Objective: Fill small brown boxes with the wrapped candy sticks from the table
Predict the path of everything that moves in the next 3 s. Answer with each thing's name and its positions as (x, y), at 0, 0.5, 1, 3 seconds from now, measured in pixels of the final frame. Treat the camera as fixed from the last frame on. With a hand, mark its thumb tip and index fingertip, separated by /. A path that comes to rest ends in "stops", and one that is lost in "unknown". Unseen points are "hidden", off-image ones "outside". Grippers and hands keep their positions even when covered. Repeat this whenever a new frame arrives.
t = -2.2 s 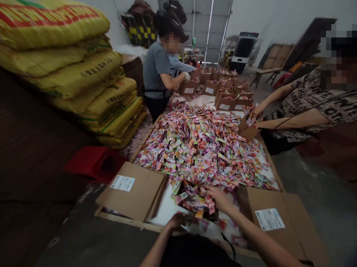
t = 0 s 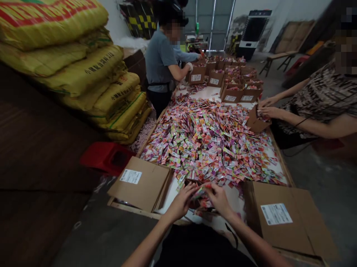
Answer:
small brown cardboard box: (200, 197) (202, 198) (200, 197) (281, 154)
few wrapped candy sticks: (203, 189) (224, 165) hidden hidden
left hand: (189, 201)/(198, 188) (198, 204)/(205, 195) (187, 191)/(188, 181) (197, 194)/(195, 188)
right hand: (206, 186)/(202, 186) (229, 165)/(226, 164) (196, 198)/(192, 184) (275, 157)/(274, 157)

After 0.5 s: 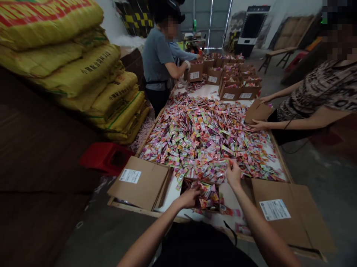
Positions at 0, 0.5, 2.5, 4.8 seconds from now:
small brown cardboard box: (201, 197) (199, 196) (278, 151) (285, 145)
left hand: (197, 202)/(204, 193) (185, 190)/(187, 180) (195, 192)/(193, 187) unknown
right hand: (227, 163)/(224, 162) (195, 196)/(191, 182) (272, 154)/(271, 154) (274, 155)/(271, 155)

